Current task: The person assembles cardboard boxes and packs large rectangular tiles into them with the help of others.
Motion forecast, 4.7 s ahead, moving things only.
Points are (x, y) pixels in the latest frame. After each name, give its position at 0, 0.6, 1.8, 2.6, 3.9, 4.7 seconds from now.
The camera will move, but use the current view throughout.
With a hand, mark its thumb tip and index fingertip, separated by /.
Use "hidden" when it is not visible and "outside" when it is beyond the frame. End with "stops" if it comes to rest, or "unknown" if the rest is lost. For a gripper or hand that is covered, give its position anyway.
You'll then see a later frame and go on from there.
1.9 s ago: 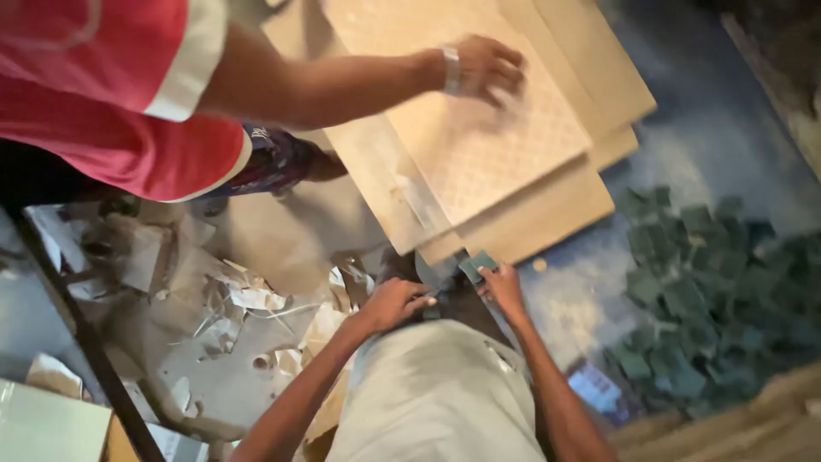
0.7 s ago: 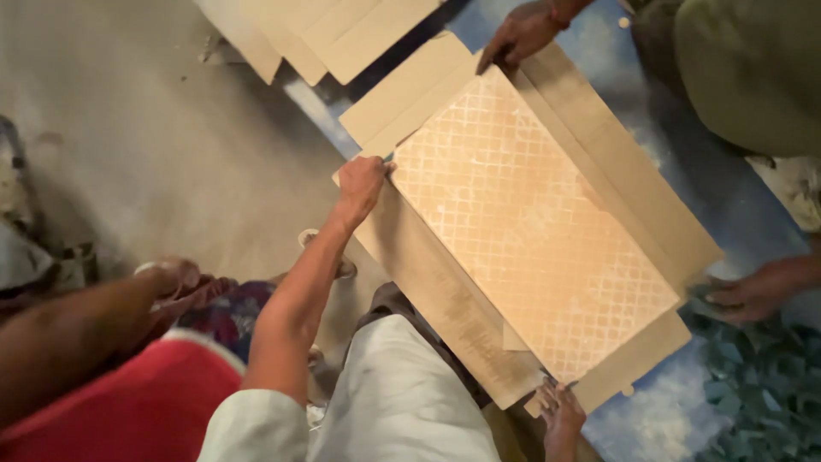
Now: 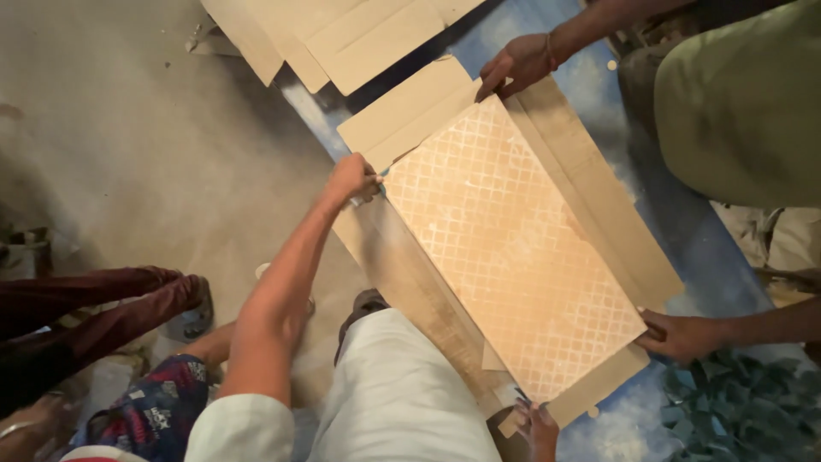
cardboard box blank with yellow flaps: (508, 246) (506, 251) (510, 250) (514, 253) (487, 276) (599, 244)
left hand: (382, 178)/(376, 185) (379, 181)/(359, 171) (393, 187)/(372, 173) (391, 191)/(375, 186) (456, 325)/(469, 327) outside/(461, 461)
right hand: (534, 402)/(530, 398) (535, 415)/(534, 409) (540, 396)/(535, 395) (549, 397)/(539, 404) outside outside

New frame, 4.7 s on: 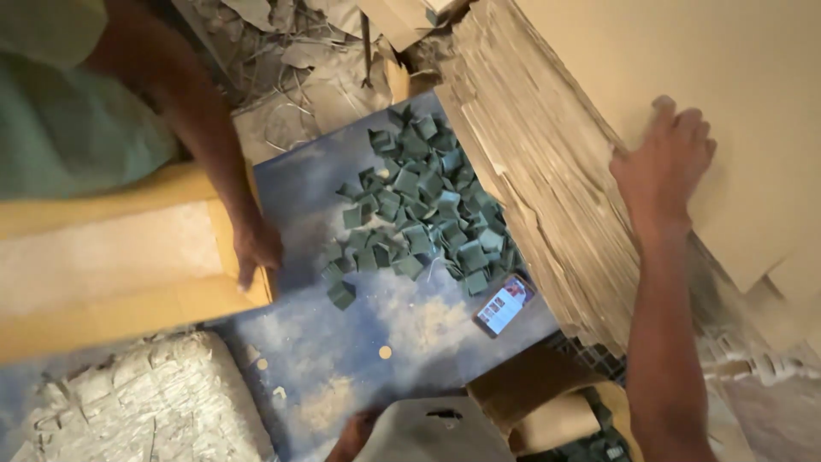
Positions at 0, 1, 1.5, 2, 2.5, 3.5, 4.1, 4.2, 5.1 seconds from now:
cardboard box blank with yellow flaps: (706, 109) (384, 135) (220, 390) (227, 360) (222, 367) (227, 358) (248, 381) (244, 386) (224, 373)
left hand: (378, 415)/(378, 399) (325, 417)/(299, 369) outside outside outside outside outside outside outside
right hand: (617, 152)/(661, 112) (353, 380)/(349, 321) outside (255, 395)/(224, 371) (251, 406)/(224, 382) (270, 406)/(237, 381) (272, 404)/(246, 333) (269, 406)/(245, 337) (470, 372)/(469, 356)

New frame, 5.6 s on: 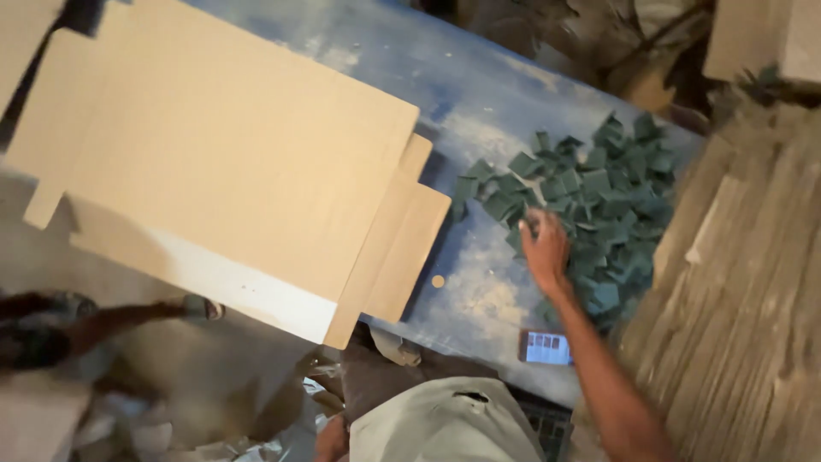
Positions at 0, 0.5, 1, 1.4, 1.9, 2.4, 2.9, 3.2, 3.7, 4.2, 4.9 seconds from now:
green plastic corner protector: hidden hidden (465, 313) (429, 309) (345, 368) (315, 361) (185, 321) outside outside outside outside
green plastic corner protector: hidden hidden hidden (471, 311) (492, 295) (360, 320) (341, 297) (332, 308) (310, 310) (308, 307) (298, 304)
left hand: (356, 423)/(350, 412) (334, 398)/(331, 382) (433, 326)/(419, 282) (421, 315)/(421, 300) (340, 366)/(340, 354) (309, 381)/(306, 370) (176, 324)/(185, 325) outside outside outside outside
right hand: (521, 224)/(530, 214) (505, 199)/(520, 189) (485, 311)/(485, 298) (486, 317)/(487, 304) (485, 297)/(492, 292) (362, 324)/(365, 316) (336, 281)/(348, 283) (338, 305)/(338, 308) (307, 310)/(318, 311) (306, 305)/(314, 303) (293, 307)/(316, 297)

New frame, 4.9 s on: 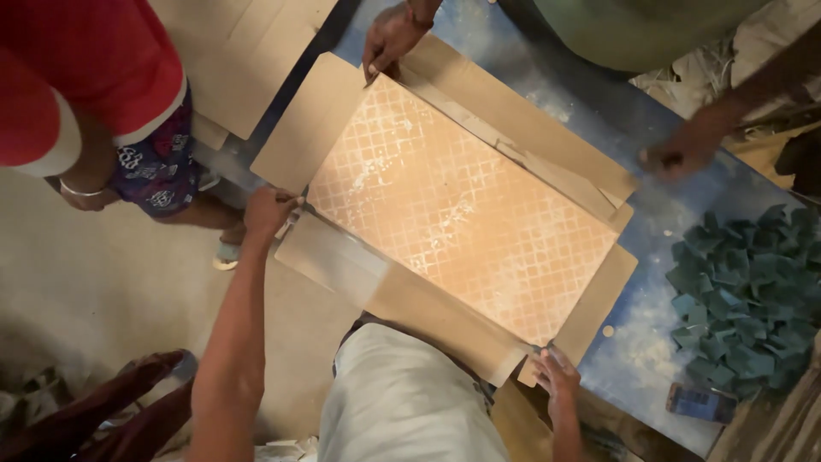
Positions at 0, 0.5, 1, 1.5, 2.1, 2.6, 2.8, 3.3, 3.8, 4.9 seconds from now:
cardboard box blank with yellow flaps: (452, 212) (452, 212) (452, 212) (487, 220) (470, 214) (466, 208) (469, 201) (466, 209) (461, 219) hidden
green plastic corner protector: (303, 200) (282, 207) (284, 219) (338, 195) hidden hidden hidden hidden hidden hidden
green plastic corner protector: (540, 349) (532, 338) (537, 340) (568, 353) hidden hidden hidden hidden hidden hidden
left hand: (303, 200)/(297, 199) (282, 205)/(280, 202) (286, 216)/(279, 211) (335, 193)/(311, 178) (357, 215)/(346, 183) (334, 192)/(321, 202) (343, 188)/(325, 195) (339, 177)/(321, 182) (322, 161)/(310, 166) unknown
right hand: (544, 352)/(551, 347) (538, 343)/(538, 338) (546, 345)/(544, 339) (572, 361)/(574, 353) (538, 341)/(566, 327) (556, 327)/(548, 330) (557, 330)/(544, 334) (546, 324)/(534, 335) (548, 337)/(538, 323) (614, 441)/(621, 430)

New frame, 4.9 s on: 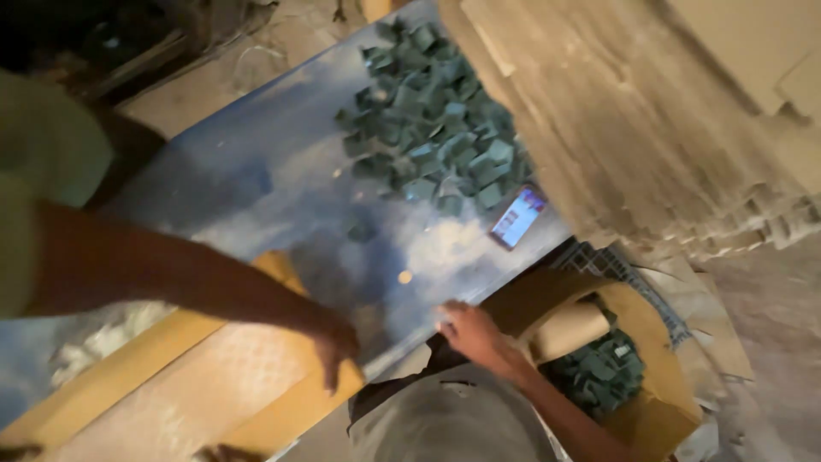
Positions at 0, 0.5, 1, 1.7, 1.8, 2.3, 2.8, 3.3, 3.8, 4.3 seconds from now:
cardboard box blank with yellow flaps: (763, 45) outside outside outside outside (268, 301) (224, 417) (221, 381) (204, 387) (195, 392)
right hand: (441, 325)/(438, 308) (648, 22)/outside (642, 24)/outside (605, 68)/(630, 36) (596, 34)/(611, 11) (395, 347)/(363, 337) (353, 387)/(321, 371) (295, 348)/(258, 331) (321, 359)/(265, 325) (313, 362)/(257, 332)

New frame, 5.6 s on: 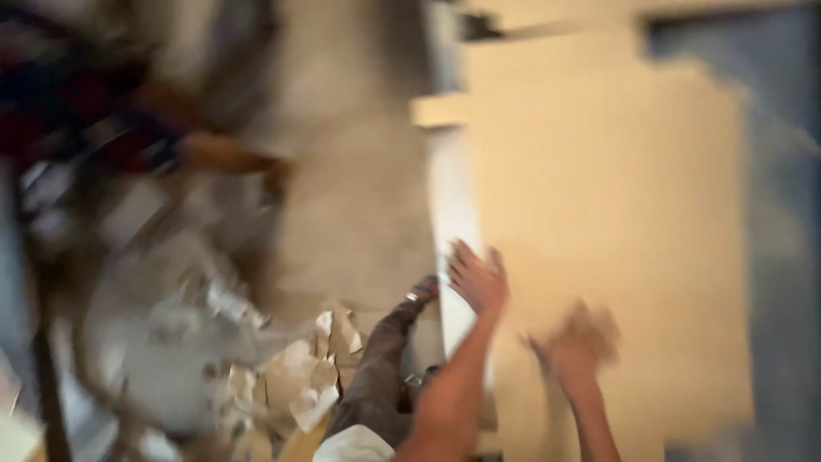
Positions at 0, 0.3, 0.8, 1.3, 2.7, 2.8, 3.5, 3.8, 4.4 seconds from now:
cardboard box blank with yellow flaps: (597, 257) (673, 305) outside stops
left hand: (492, 248)/(452, 241) (488, 251)/(455, 225) (395, 417)/(399, 403) (436, 413)/(438, 392) outside outside outside outside outside
right hand: (522, 338)/(582, 304) (515, 375)/(551, 356) outside outside outside outside outside outside outside

